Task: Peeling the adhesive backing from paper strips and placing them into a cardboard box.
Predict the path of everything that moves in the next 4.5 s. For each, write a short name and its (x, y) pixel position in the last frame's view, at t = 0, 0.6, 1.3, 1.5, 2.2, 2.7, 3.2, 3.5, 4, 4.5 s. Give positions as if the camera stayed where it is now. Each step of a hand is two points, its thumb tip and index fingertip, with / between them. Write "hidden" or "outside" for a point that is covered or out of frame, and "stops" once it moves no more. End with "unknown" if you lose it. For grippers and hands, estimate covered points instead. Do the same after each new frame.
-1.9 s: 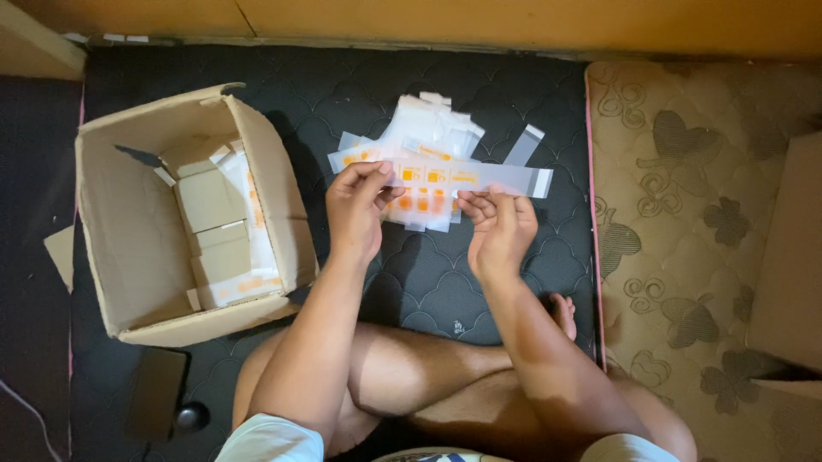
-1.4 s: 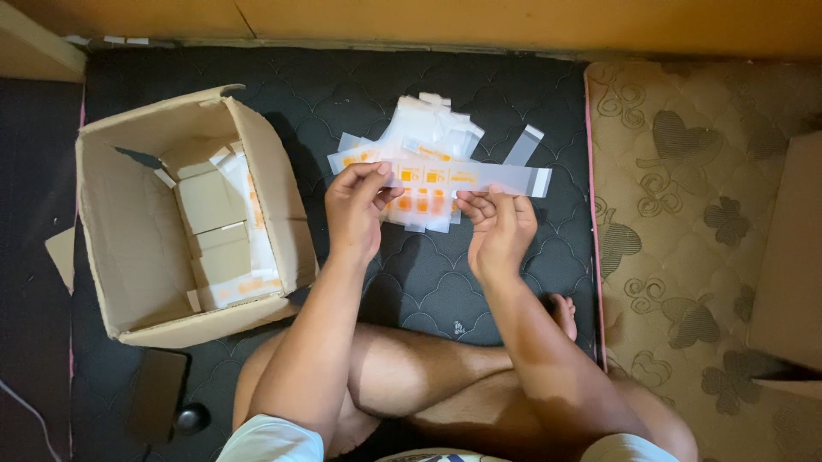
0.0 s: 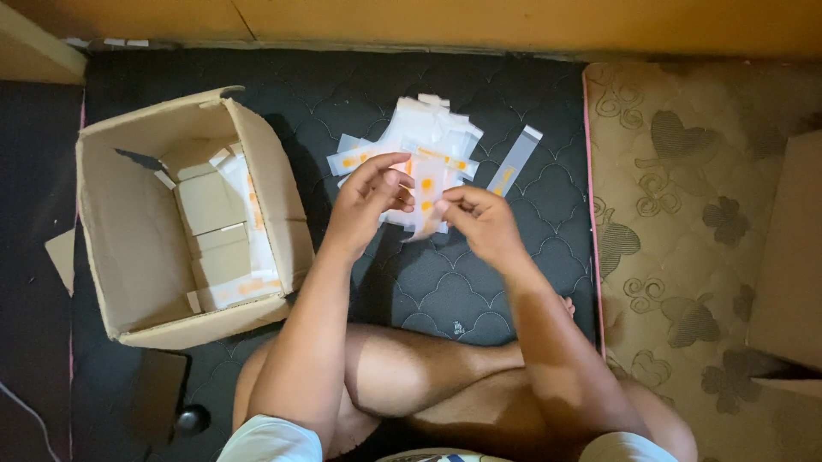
translucent strip with orange print: (428, 199) (451, 202) (468, 173) (456, 166) (444, 166) (439, 162) (438, 166) (438, 165) (439, 166) (417, 191)
left hand: (395, 174)/(406, 157) (426, 240)/(430, 230) (416, 211)/(414, 167) (394, 179)/(383, 150) (376, 163)/(366, 146) (362, 156)/(361, 148) (367, 161)/(362, 154) (365, 160)/(355, 151) (363, 159)/(356, 152) (392, 173)/(391, 159)
right hand: (440, 207)/(439, 198) (467, 184)/(463, 179) (495, 173)/(493, 168) (490, 175)/(493, 175) (510, 169)/(511, 166) (512, 170)/(509, 164) (506, 174)/(510, 159) (505, 171)/(516, 149) (506, 173)/(515, 153) (447, 219)/(446, 184)

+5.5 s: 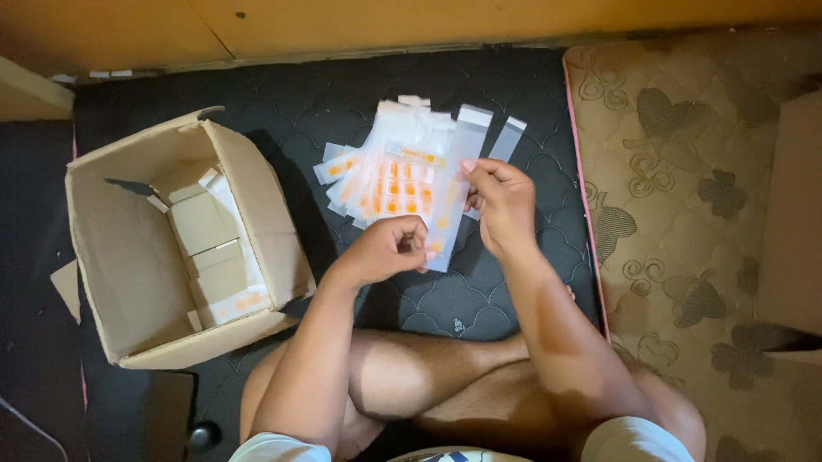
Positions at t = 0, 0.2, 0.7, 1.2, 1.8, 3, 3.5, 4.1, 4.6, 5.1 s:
translucent strip with orange print: (455, 189) (455, 189) (444, 166) (429, 169) (431, 171) (424, 162) (425, 167) (427, 167) (463, 196) (419, 185)
left hand: (427, 257)/(428, 255) (424, 259)/(420, 256) (370, 182)/(365, 165) (352, 167)/(349, 160) (350, 164)/(349, 160) (344, 164)/(338, 159) (357, 172)/(352, 162) (349, 171)/(346, 165) (395, 200)/(395, 178) (397, 188)/(398, 178)
right hand: (466, 167)/(463, 167) (461, 166)/(460, 166) (471, 167)/(475, 166) (463, 176)/(462, 179) (481, 174)/(472, 186) (492, 166)/(488, 164) (497, 166)/(491, 160) (484, 168)/(496, 147) (477, 169)/(480, 152) (435, 218)/(435, 186)

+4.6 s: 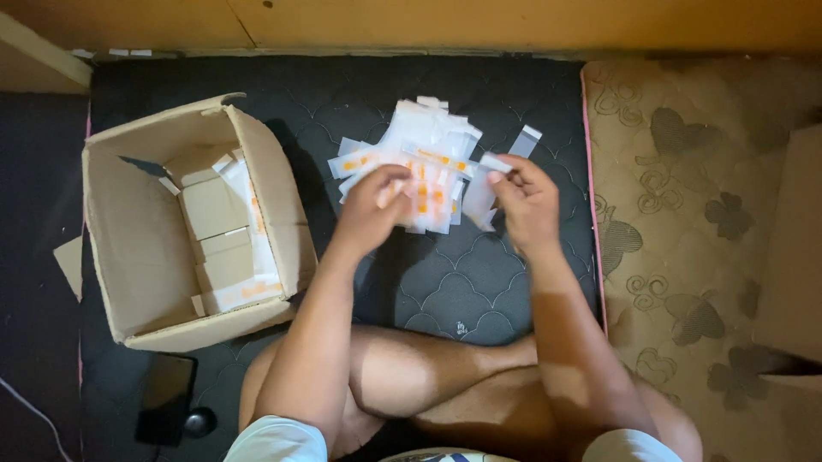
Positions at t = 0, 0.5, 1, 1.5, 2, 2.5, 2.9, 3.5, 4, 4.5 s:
translucent strip with orange print: (478, 199) (435, 185) (424, 183) (424, 184) (422, 185) (401, 173) (394, 183) (413, 166) (252, 208) (252, 208)
translucent strip with orange print: (421, 153) hidden hidden hidden hidden hidden (428, 161) (475, 142) (437, 169) (284, 215)
left hand: (411, 198)/(412, 176) (414, 186)/(415, 177) (401, 176)/(405, 172) (404, 179)/(406, 172) (399, 179)/(405, 174) (381, 172)/(387, 165) (377, 177)/(382, 173) (405, 156)/(401, 151) (400, 324)/(402, 317) (196, 274)/(199, 268)
right hand: (494, 174)/(498, 157) (449, 219)/(450, 187) (417, 266)/(413, 263) (415, 270)/(411, 265) (411, 270)/(409, 266) (450, 178)/(449, 159) (449, 178)/(447, 159) (490, 158)/(487, 144) (437, 182)/(427, 170) (265, 217)/(259, 209)

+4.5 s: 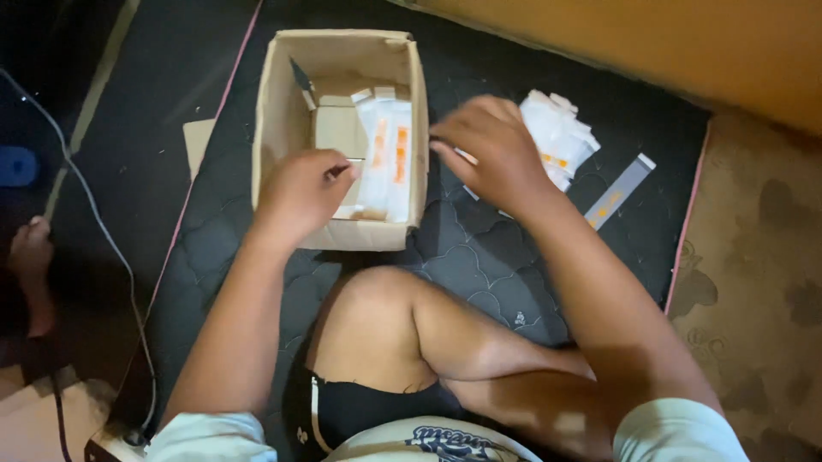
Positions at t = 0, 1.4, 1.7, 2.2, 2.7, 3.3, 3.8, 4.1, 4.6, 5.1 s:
translucent strip with orange print: (450, 149) (387, 98) (528, 132) (547, 166) (561, 158) (563, 161) (564, 163) (547, 169) (564, 178) (577, 187)
left hand: (352, 175)/(350, 171) (353, 109)/(346, 97) (487, 120)/(486, 118) (501, 141)/(499, 139) (504, 132)/(499, 138) (505, 134)/(497, 142) (505, 132)/(500, 136) (523, 131)/(518, 130) (548, 143)/(542, 133) (559, 199)/(560, 198)
right hand: (434, 145)/(433, 135) (418, 105)/(422, 91) (568, 148)/(571, 132) (602, 187)/(601, 179) (631, 173)/(629, 166) (635, 177)/(633, 175) (631, 184)/(629, 182) (604, 212)/(599, 195) (570, 182)/(565, 183) (590, 171)/(585, 175)

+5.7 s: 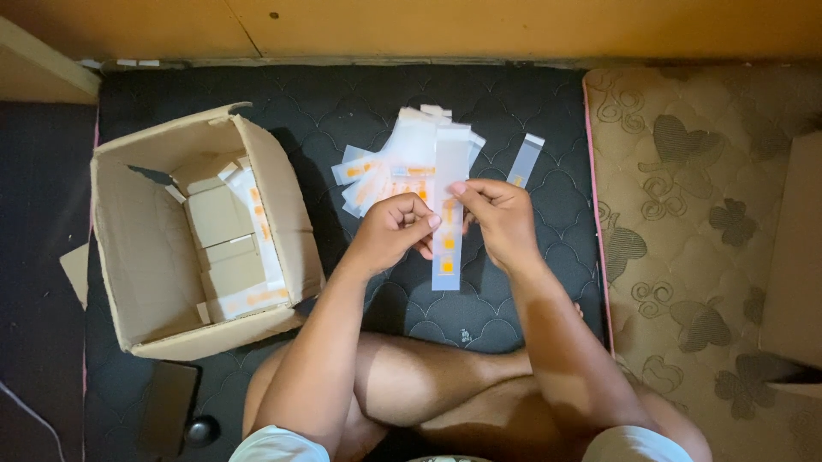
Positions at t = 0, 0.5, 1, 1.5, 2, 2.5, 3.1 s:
translucent strip with orange print: (450, 208) (450, 208) (473, 182) (473, 171) (463, 177) (461, 176) (423, 202)
left hand: (436, 221)/(438, 224) (437, 219)/(437, 225) (436, 223)/(438, 207) (396, 178)/(386, 170) (385, 169)/(382, 165) (383, 170)/(379, 165) (411, 192)/(412, 185)
right hand: (455, 186)/(452, 190) (455, 186)/(452, 190) (484, 169)/(479, 169) (500, 176)/(495, 179) (504, 181)/(495, 191) (504, 183)/(495, 189) (435, 211)/(431, 195)

